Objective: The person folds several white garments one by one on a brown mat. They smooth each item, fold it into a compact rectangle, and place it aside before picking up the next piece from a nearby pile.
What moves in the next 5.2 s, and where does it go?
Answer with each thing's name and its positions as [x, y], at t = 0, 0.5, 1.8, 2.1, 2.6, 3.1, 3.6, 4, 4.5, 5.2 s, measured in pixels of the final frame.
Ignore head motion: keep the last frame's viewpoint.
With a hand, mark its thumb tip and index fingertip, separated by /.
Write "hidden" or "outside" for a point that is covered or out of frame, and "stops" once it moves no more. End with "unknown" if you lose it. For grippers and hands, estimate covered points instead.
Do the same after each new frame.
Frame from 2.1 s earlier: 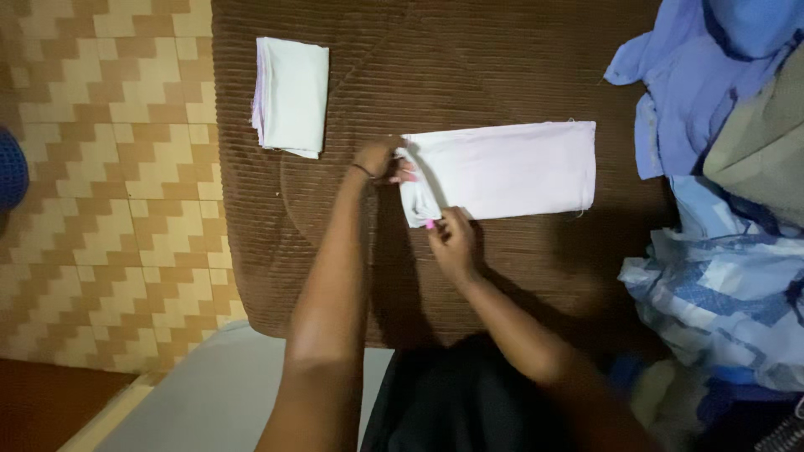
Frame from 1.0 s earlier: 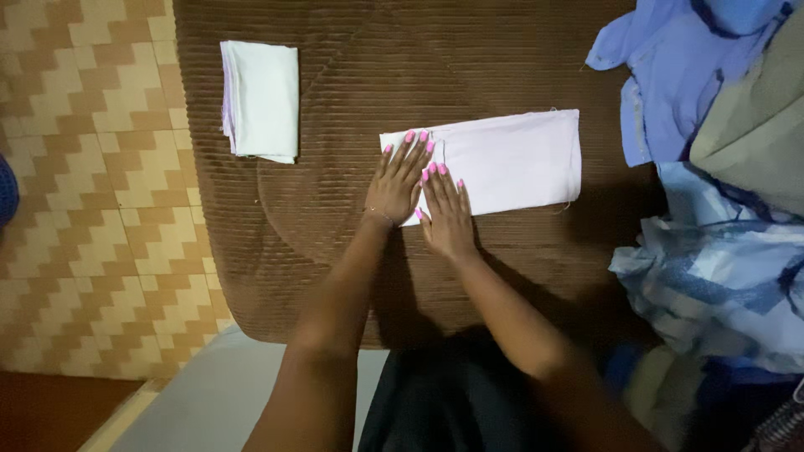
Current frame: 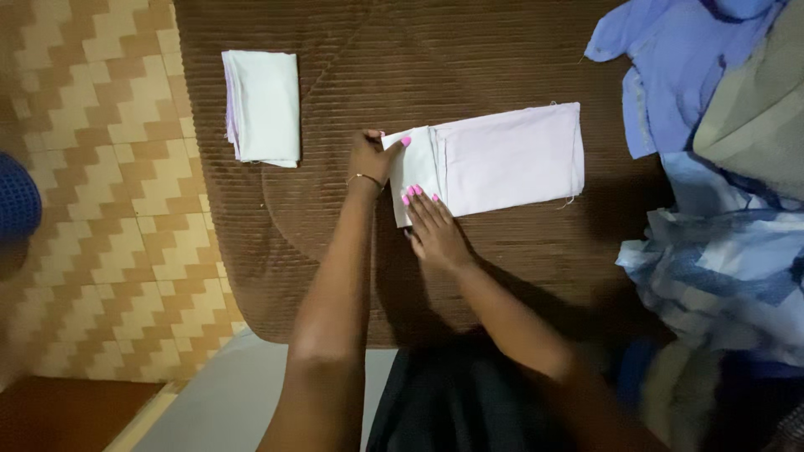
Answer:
pale pink-white pillowcase: [485, 162] [503, 160] [500, 161] [498, 163] [512, 162] [544, 162] [538, 153] [538, 149] [543, 161] [552, 164]
left hand: [407, 138]/[373, 135] [434, 141]/[404, 124] [379, 232]/[403, 248] [369, 230]/[402, 250] [378, 229]/[405, 244] [412, 261]/[411, 252] [440, 246]/[442, 237] [480, 193]/[475, 179] [543, 172]/[513, 138] [572, 126]/[565, 112]
right hand: [404, 237]/[406, 193] [433, 193]/[450, 157] [414, 171]/[441, 130] [419, 185]/[451, 142] [468, 185]/[486, 141] [551, 166]/[583, 126] [497, 156]/[522, 116] [505, 151]/[529, 112] [576, 202]/[576, 206] [567, 205]/[570, 201]

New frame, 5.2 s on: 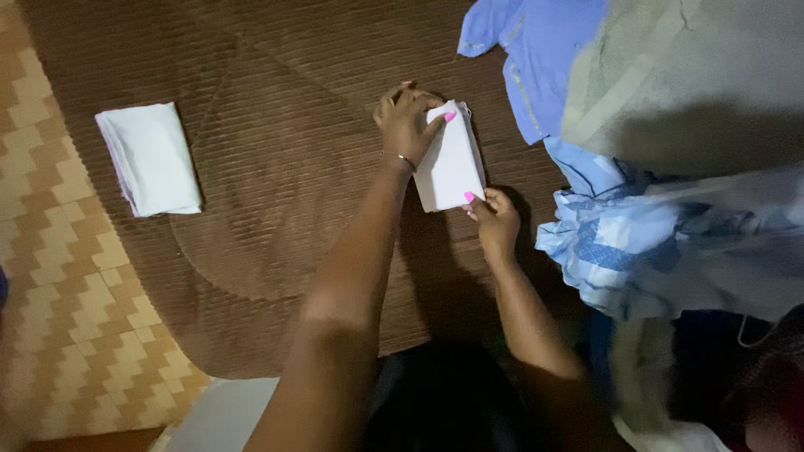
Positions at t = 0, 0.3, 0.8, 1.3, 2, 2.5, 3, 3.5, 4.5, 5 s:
pale pink-white pillowcase: [447, 158] [450, 152] [439, 146] [439, 146] [461, 137] [448, 175] [401, 263] [402, 255] [379, 250] [316, 203]
folded white cloth with lilac edges: [149, 159] [149, 159] [149, 159] [139, 166] [305, 186] [298, 226] [298, 226] [298, 226] [298, 226] hidden
left hand: [451, 120]/[441, 105] [456, 114]/[442, 89] [468, 152]/[465, 110] [156, 211]/[155, 235] [306, 225]/[300, 213] [388, 240]/[375, 214] [373, 287]/[372, 270] [306, 221]/[301, 201] [352, 293]/[337, 262] [326, 251]/[306, 244]
right hand: [471, 197]/[476, 191] [478, 187]/[483, 183] [467, 175]/[474, 142] [434, 212]/[457, 177] [478, 143]/[512, 135] [452, 193]/[453, 174] [433, 236]/[419, 211] [395, 276]/[404, 256] [392, 245]/[399, 216] [317, 188]/[305, 150]

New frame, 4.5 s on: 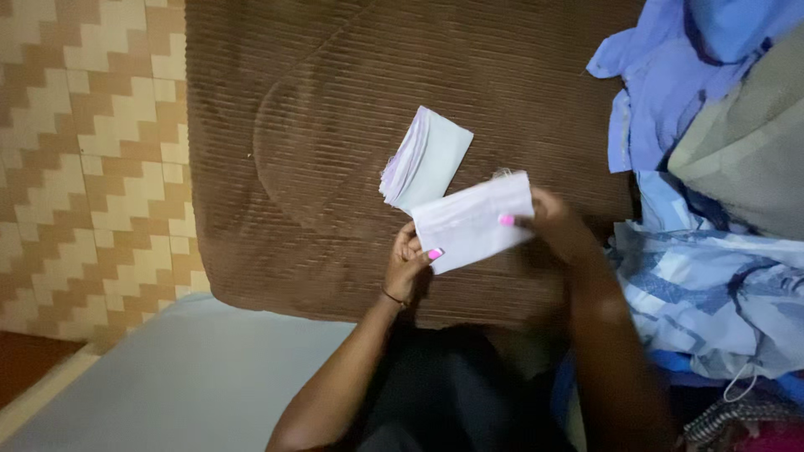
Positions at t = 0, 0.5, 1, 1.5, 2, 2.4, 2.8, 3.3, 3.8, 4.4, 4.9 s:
pale pink-white pillowcase: [474, 222] [425, 164] [433, 162] [437, 162] [403, 159] [277, 45] [311, 12] stops
left hand: [438, 250]/[426, 221] [416, 208]/[394, 196] [435, 185]/[412, 153] [432, 183]/[393, 149] [395, 177]/[376, 147] [285, 71]/[256, 48] [298, 91]/[283, 51] [404, 236]/[394, 184] [626, 312]/[665, 257] [683, 316]/[724, 255] [651, 276]/[662, 206]
right hand: [505, 218]/[507, 199] [444, 150]/[445, 114] [421, 155]/[414, 119] [468, 162]/[499, 144] [408, 185]/[427, 161] [307, 83]/[326, 51] [303, 95]/[297, 50] [474, 244]/[498, 198] [658, 308]/[744, 277] outside outside

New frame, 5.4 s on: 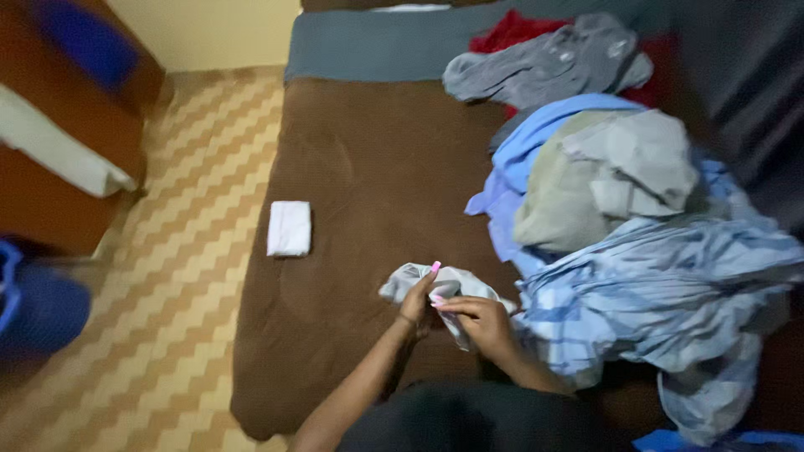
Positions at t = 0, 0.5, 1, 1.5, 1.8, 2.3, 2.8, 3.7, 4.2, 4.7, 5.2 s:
light grey pillowcase with lilac trim: [450, 291] [417, 284] [414, 286] [415, 317] [420, 254] [416, 295] [417, 268] [430, 318] [408, 158] [411, 267] [412, 299]
left hand: [429, 276]/[448, 277] [409, 281]/[411, 285] [349, 287]/[355, 278] [307, 285]/[315, 289] [292, 277]/[290, 274] [323, 281]/[326, 283] [329, 250]/[331, 251] [354, 345]/[350, 351] [225, 197]/[224, 191] [311, 351]/[318, 345] [319, 411]/[325, 407]
right hand: [455, 313]/[442, 303] [445, 327]/[436, 313] [519, 280]/[504, 272] [513, 277]/[518, 270] [554, 243]/[555, 242] [501, 238]/[495, 242] [513, 204]/[515, 188] [522, 336]/[519, 343] [604, 179]/[597, 161] [524, 342]/[505, 327] [508, 405]/[497, 395]

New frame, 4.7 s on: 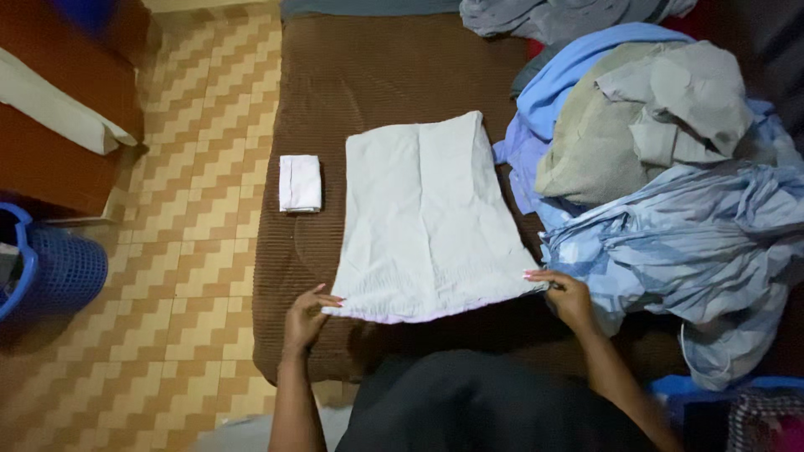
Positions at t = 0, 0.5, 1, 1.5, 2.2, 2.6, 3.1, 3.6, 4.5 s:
light grey pillowcase with lilac trim: [427, 222] [427, 255] [429, 292] [436, 292] [438, 265] stops
left hand: [331, 312]/[337, 306] [344, 368]/[349, 364] [353, 418]/[353, 414] [362, 419]/[359, 419] [426, 272]/[418, 251] [394, 257]/[380, 238] [421, 235]/[411, 217] [440, 219]/[435, 202] [401, 219]/[393, 202]
right hand: [549, 291]/[529, 277] [531, 353]/[520, 343] [533, 406]/[517, 399] [529, 399]/[520, 405] [442, 274]/[443, 250] [476, 247]/[487, 226] [449, 231]/[453, 208] [418, 226]/[418, 206] [450, 221]/[455, 202]

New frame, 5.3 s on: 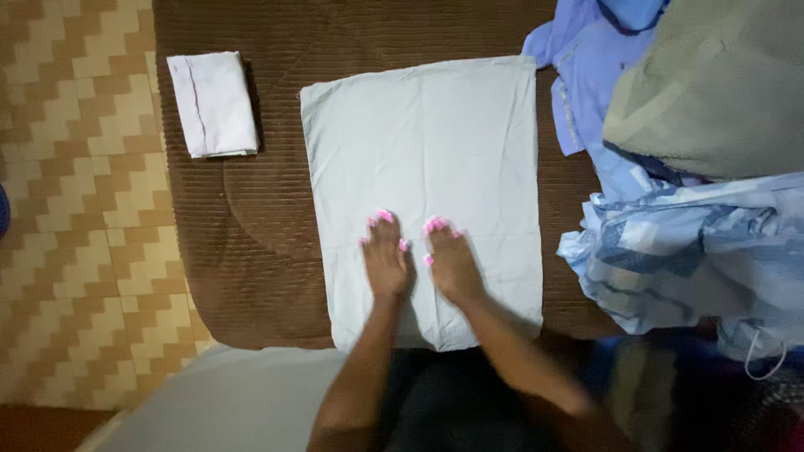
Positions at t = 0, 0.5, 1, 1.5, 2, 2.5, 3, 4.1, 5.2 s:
light grey pillowcase with lilac trim: [426, 206] [426, 206] [426, 206] [430, 207] [433, 205] [419, 147] [415, 137] [412, 126] [408, 126]
left hand: [403, 244]/[388, 217] [363, 270]/[343, 247] [396, 315]/[382, 288] [371, 346]/[337, 339] [372, 342]/[358, 358] [298, 177]/[324, 181] [293, 99]/[317, 98] [333, 153]/[304, 126] [290, 80]/[277, 72]
right hand: [430, 259]/[433, 228] [509, 272]/[532, 243] [482, 317]/[491, 281] [526, 323]/[538, 328] [527, 342]/[526, 341] [563, 177]/[548, 171] [535, 73]/[527, 77] [476, 155]/[494, 123] [503, 53]/[523, 31]

